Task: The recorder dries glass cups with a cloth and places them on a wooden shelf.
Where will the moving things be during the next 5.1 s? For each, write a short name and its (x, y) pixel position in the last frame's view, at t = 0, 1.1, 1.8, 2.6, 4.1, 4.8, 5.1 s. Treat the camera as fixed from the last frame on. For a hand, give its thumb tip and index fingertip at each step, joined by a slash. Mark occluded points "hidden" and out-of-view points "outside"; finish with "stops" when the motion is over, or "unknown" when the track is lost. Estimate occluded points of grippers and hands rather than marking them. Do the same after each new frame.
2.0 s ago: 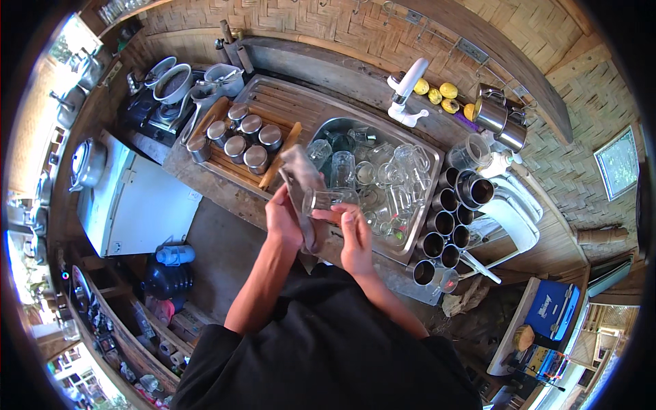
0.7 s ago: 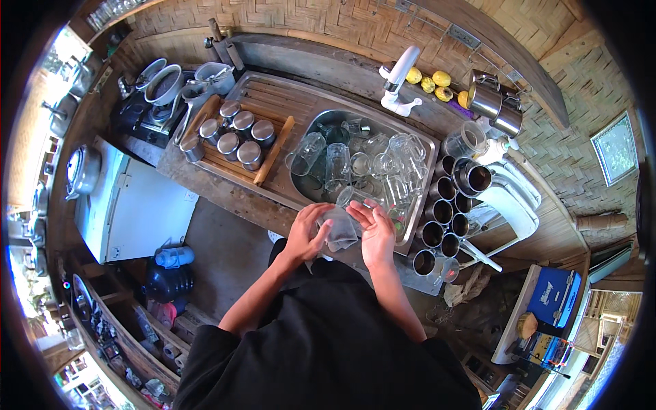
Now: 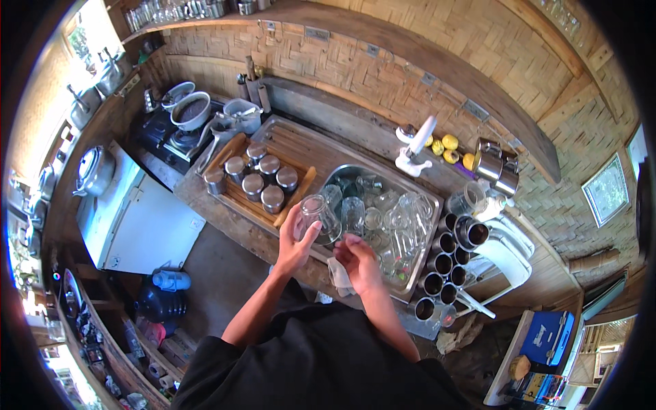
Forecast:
short clear glass cup: (319, 218) outside hidden hidden hidden hidden hidden
left hand: (320, 225)/(311, 203) (311, 2)/outside outside outside outside outside (348, 185)/(355, 177)
right hand: (350, 242)/(346, 236) (320, 4)/outside unknown

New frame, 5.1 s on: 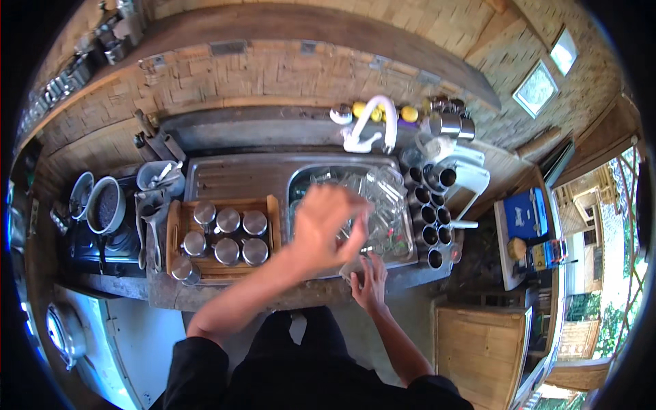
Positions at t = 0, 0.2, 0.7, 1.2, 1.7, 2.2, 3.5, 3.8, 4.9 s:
grey-brown cloth: (354, 269) (349, 267) (345, 268) (346, 270) (349, 267) (348, 266) (361, 257) (366, 251) (358, 272)
tall glass mug with handle: (382, 186) (382, 186) (382, 186) (382, 186) (383, 181) (384, 175) (322, 270) (322, 275) (323, 286)
left hand: (351, 217)/(357, 208) (342, 274)/(348, 266) (328, 269)/(326, 259) (324, 266)/(321, 261) (378, 182)/(377, 168) (374, 173)/(375, 170) (297, 268)/(301, 270) (300, 272)/(304, 275) (301, 269)/(303, 291)
right hand: (354, 274)/(362, 256) (347, 280)/(352, 260) (346, 276)/(352, 257) (345, 274)/(348, 258) (345, 275)/(348, 257) (344, 277)/(349, 258) (374, 257)/(363, 253) (381, 249)/(377, 244) (364, 276)/(370, 255)

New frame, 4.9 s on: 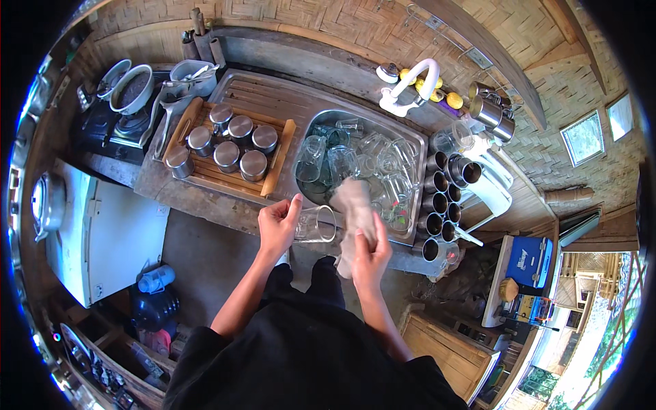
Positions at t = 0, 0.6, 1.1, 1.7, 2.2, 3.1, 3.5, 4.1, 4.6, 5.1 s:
grey-brown cloth: (354, 220) (319, 233) (362, 244) (339, 213) (353, 210) (335, 228) (327, 234) (321, 244) (332, 261) (334, 264)
tall glass mug with handle: (313, 224) (300, 227) (302, 217) (353, 183) (357, 157) (321, 189) (327, 209) (326, 221) (337, 233) (341, 233)
left hand: (298, 197)/(290, 222) (293, 202)/(283, 225) (289, 186)/(280, 212) (395, 175)/(388, 154) (383, 175)/(361, 139) (297, 167)/(310, 176) (314, 183)/(333, 191) (313, 192)/(331, 201) (347, 211)/(345, 214) (342, 199)/(350, 209)
right hand: (358, 231)/(373, 213) (325, 261)/(322, 233) (375, 246)/(376, 226) (372, 188)/(349, 177) (385, 188)/(360, 178) (330, 235)/(349, 203) (313, 250)/(327, 204) (295, 269)/(326, 209) (309, 272)/(334, 217) (314, 285)/(330, 232)

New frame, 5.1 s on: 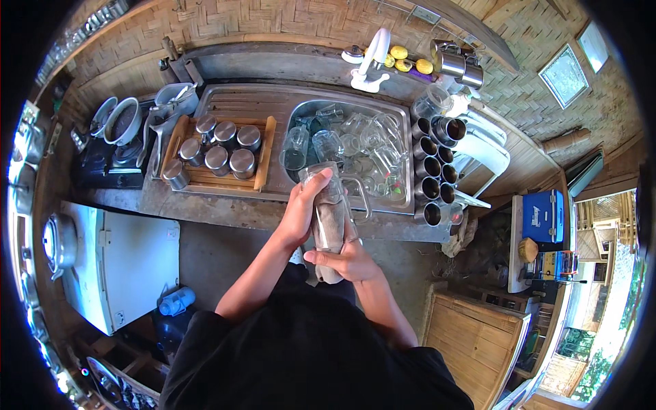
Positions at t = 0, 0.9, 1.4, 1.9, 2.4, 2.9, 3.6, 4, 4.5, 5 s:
grey-brown cloth: (328, 236) (337, 257) (338, 260) (330, 246) (316, 230) (326, 246) (325, 236) (337, 253) (337, 247) (328, 233)
tall glass mug with handle: (329, 204) (332, 221) (328, 213) (328, 214) (316, 204) (324, 216) (327, 219) (329, 224) (330, 223) (329, 216)
left hand: (321, 169)/(334, 181) (329, 202)/(335, 186) (312, 183)/(326, 176) (316, 184)/(333, 191) (312, 168)/(322, 180) (313, 178)/(334, 188) (324, 197)/(331, 179) (306, 198)/(336, 181) (311, 184)/(337, 183) (304, 177)/(325, 177)
right hand: (310, 259)/(320, 206) (325, 271)/(325, 230) (335, 253)/(326, 222) (309, 262)/(325, 208) (303, 258)/(318, 214) (319, 267)/(316, 223) (323, 256)/(322, 213) (330, 275)/(323, 226) (343, 269)/(323, 238) (322, 263)/(325, 221)

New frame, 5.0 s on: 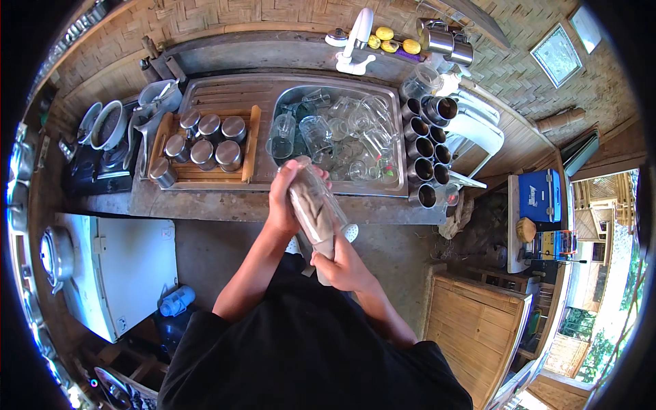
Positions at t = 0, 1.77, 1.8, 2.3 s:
grey-brown cloth: (319, 220) (358, 186) (339, 187) (326, 204)
tall glass mug with handle: (318, 203) (288, 179) (290, 180) (295, 186)
left hand: (290, 164)/(311, 163) (257, 154)/(277, 161) (260, 154)/(280, 160) (269, 160)/(278, 160)
right hand: (314, 253)/(315, 209) (348, 222)/(365, 187) (336, 227)/(340, 191) (321, 239)/(318, 207)

